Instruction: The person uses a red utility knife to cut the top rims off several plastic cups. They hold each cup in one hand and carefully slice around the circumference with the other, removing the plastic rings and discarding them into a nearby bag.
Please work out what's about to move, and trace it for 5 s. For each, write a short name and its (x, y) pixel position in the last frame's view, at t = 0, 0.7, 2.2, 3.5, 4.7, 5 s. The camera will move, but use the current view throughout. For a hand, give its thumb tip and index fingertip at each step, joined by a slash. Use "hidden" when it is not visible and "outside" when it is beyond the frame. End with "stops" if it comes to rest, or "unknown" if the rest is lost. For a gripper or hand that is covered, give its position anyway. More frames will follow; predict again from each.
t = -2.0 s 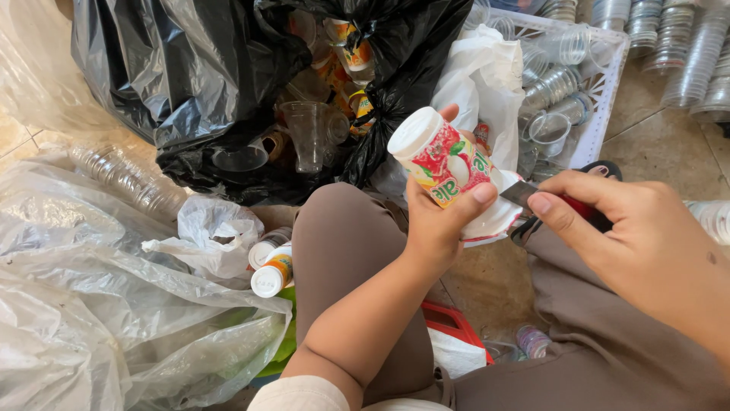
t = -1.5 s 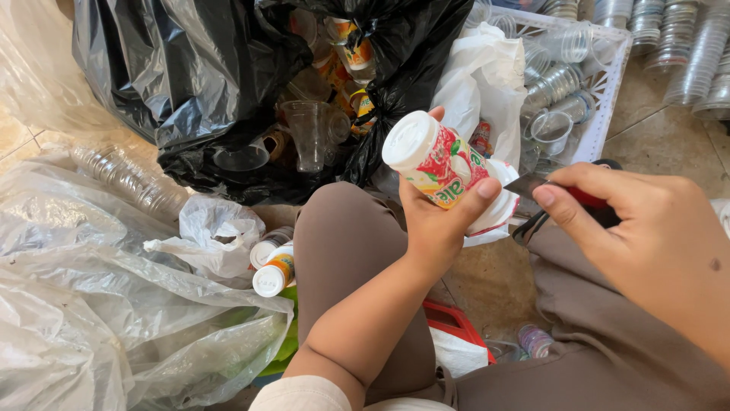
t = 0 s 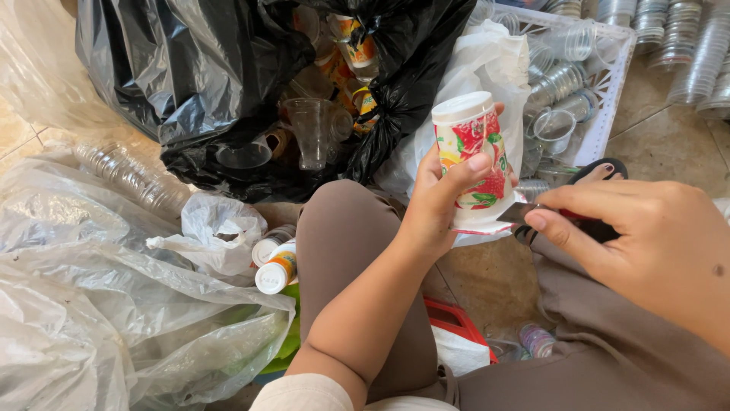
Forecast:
red utility knife: (570, 217) (572, 202) (560, 206) (586, 197) (580, 204) (579, 203)
white plastic cup with red fruit label: (472, 158) (463, 154) (456, 161) (467, 146) (460, 164) (454, 161)
thin red plastic cup rim: hidden hidden (502, 208) (543, 163) (514, 208) (558, 131)
left hand: (481, 167)/(496, 111) (474, 160)/(475, 112) (463, 157)/(455, 139) (475, 156)/(433, 137) (493, 168)/(465, 138) (485, 159)/(448, 131)
right hand: (541, 221)/(548, 202) (541, 204)/(545, 195) (527, 201)/(524, 210) (553, 192)/(552, 185) (550, 197)/(537, 203) (545, 195)/(539, 196)

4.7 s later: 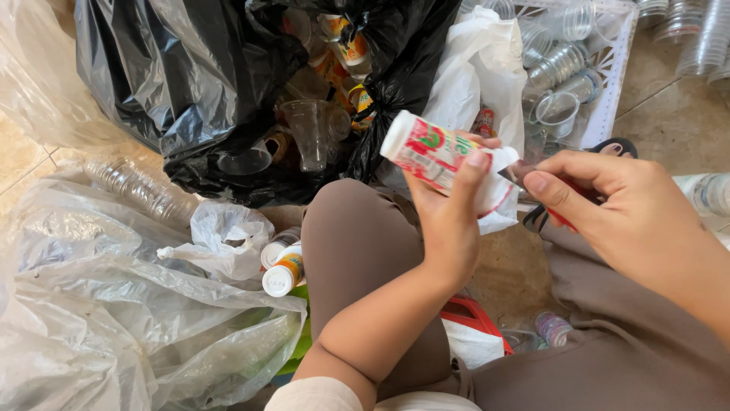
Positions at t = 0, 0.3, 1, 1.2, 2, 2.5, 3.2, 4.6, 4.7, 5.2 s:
red utility knife: (570, 192) (569, 191) (600, 218) (598, 220) (594, 220) (582, 216) (576, 216) (572, 184) (572, 187) (579, 176)
white plastic cup with red fruit label: (445, 160) (439, 157) (456, 155) (463, 160) (454, 151) (452, 152) (456, 161) (445, 153) (447, 155) (462, 144)
thin red plastic cup rim: (502, 200) (540, 120) (525, 119) (526, 126) (527, 238) (597, 230) (548, 227) (535, 192) (537, 193) (547, 172)
left hand: (477, 161)/(449, 134) (469, 153)/(432, 128) (473, 173)/(435, 136) (479, 175)/(443, 138) (468, 167)/(441, 141) (470, 169)/(438, 142) (473, 174)/(446, 153) (464, 157)/(432, 151) (460, 157)/(419, 145) (470, 172)/(443, 128)
right hand: (539, 186)/(529, 194) (534, 185)/(530, 186) (562, 164)/(545, 185) (560, 165)/(540, 186) (559, 169)/(544, 190) (551, 172)/(539, 193) (546, 177)/(535, 197) (536, 183)/(536, 170) (530, 186)/(538, 173) (544, 173)/(540, 174)

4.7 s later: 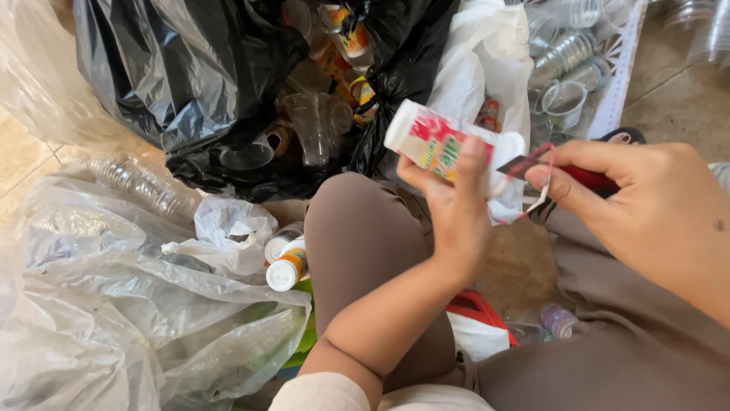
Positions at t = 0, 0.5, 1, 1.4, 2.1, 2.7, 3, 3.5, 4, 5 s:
red utility knife: (582, 178) (590, 167) (586, 209) (591, 179) (597, 179) (574, 176) (573, 160) (602, 122) (625, 109) (615, 122)
white plastic cup with red fruit label: (452, 147) (467, 136) (471, 147) (467, 151) (461, 165) (397, 159) (200, 227) (277, 275) (296, 300) (296, 300)
white plastic cup with orange label: (363, 95) (363, 95) (363, 95) (363, 95) (363, 95) (363, 95) (363, 95) (363, 95) (363, 95) (379, 92)
thin red plastic cup rim: (545, 185) (556, 163) (562, 175) (553, 170) (573, 178) hidden hidden hidden hidden hidden
left hand: (466, 149)/(423, 138) (475, 165)/(447, 120) (489, 172)/(456, 127) (486, 167)/(449, 128) (501, 181)/(429, 142) (436, 158)/(381, 127) (226, 233)/(172, 216) (312, 266)/(297, 248) (308, 291)/(258, 267) (370, 115)/(368, 116)
right hand: (539, 178)/(547, 165) (553, 165)/(549, 165) (558, 171)/(550, 204) (555, 173)/(551, 189) (543, 193)/(558, 203) (534, 201)/(544, 210) (538, 181)/(544, 186) (573, 194)/(555, 167) (581, 136)/(565, 110) (574, 148)/(571, 137)

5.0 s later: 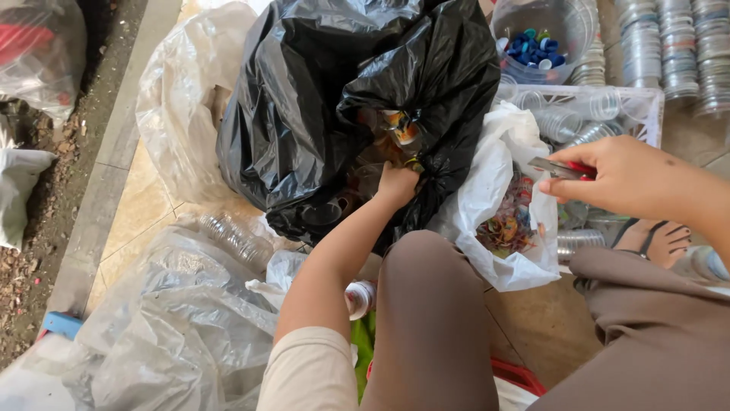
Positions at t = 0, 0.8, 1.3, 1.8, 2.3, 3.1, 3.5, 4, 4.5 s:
red utility knife: (579, 171) (559, 243) (626, 235) (617, 190) (593, 246) (558, 184) (579, 238) (593, 240) (652, 216)
white plastic cup with orange label: (413, 167) (508, 215) (521, 179) (487, 184) (482, 186) (502, 191) (496, 198) (499, 206) (497, 185)
left hand: (406, 185)/(405, 186) (486, 239)/(483, 229) (523, 215)/(504, 219) (477, 209)/(470, 208) (484, 201)/(471, 203) (491, 211)/(480, 213) (475, 207)/(474, 180) (476, 215)/(478, 190) (485, 204)/(472, 175)
right hand: (549, 191)/(552, 185) (544, 269)/(532, 250) (572, 188)/(566, 191) (631, 144)/(633, 115) (526, 222)/(522, 212) (536, 184)/(561, 199) (525, 212)/(546, 223) (540, 227)/(562, 235) (572, 191)/(578, 191)

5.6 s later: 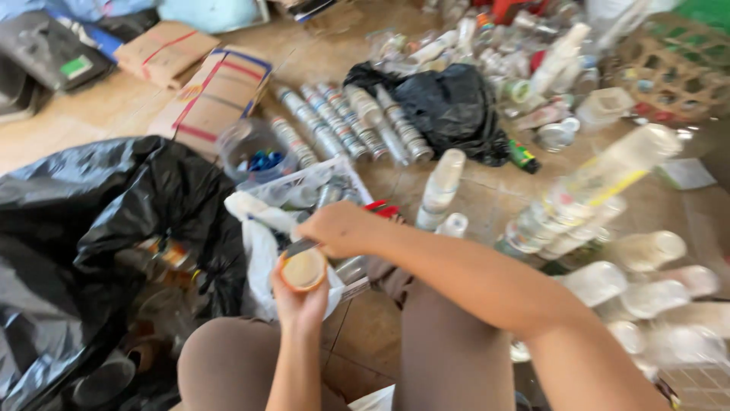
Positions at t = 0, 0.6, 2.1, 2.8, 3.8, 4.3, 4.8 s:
red utility knife: (354, 221) (349, 267) (354, 274) (363, 295) (375, 384) stops
white plastic cup with orange label: (303, 269) (279, 288) (294, 304) (284, 307) (313, 321) (312, 329) (311, 332)
left hand: (281, 259)/(289, 253) (260, 288)/(270, 275) (291, 288)/(298, 298) (279, 291)/(286, 299) (314, 321)/(325, 304) (333, 326)/(295, 306) (333, 327)/(294, 311)
right hand: (318, 248)/(314, 239) (301, 241)/(299, 233) (345, 287)/(346, 260) (347, 266)/(353, 259) (362, 374)/(361, 332) (372, 358)/(361, 327) (366, 370)/(357, 331)

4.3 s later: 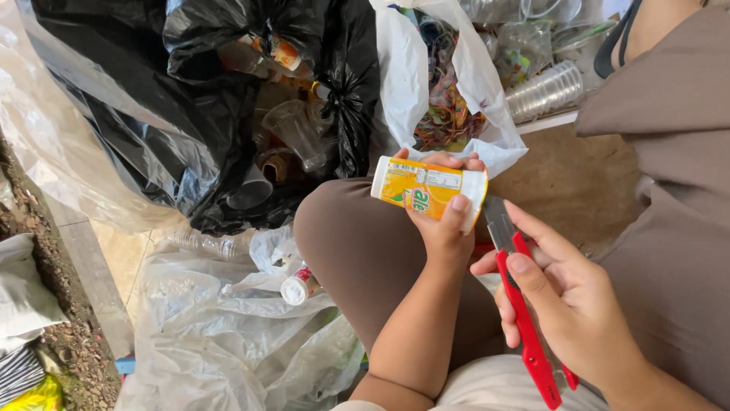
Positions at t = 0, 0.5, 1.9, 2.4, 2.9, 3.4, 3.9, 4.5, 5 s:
red utility knife: (522, 297) (520, 296) (518, 289) (500, 274) (494, 261) (484, 273) (558, 262) (575, 254) (579, 252)
white plastic cup with orange label: (429, 191) (426, 192) (444, 176) (442, 173) (443, 171) (460, 167) (444, 191) (467, 209) (463, 217)
left hand: (461, 198)/(405, 149) (459, 195)/(404, 155) (425, 161)/(451, 149) (436, 166)/(457, 150) (450, 169)/(463, 151) (442, 159)/(468, 147) (462, 192)/(446, 167) (488, 220)/(477, 181) (498, 228)/(451, 184)
right hand: (518, 267)/(505, 207) (503, 275)/(498, 211) (520, 266)/(502, 219) (490, 255)/(499, 191) (482, 243)/(486, 188) (468, 253)/(465, 198) (525, 255)/(548, 224) (526, 263)/(560, 228) (522, 260)/(559, 227)

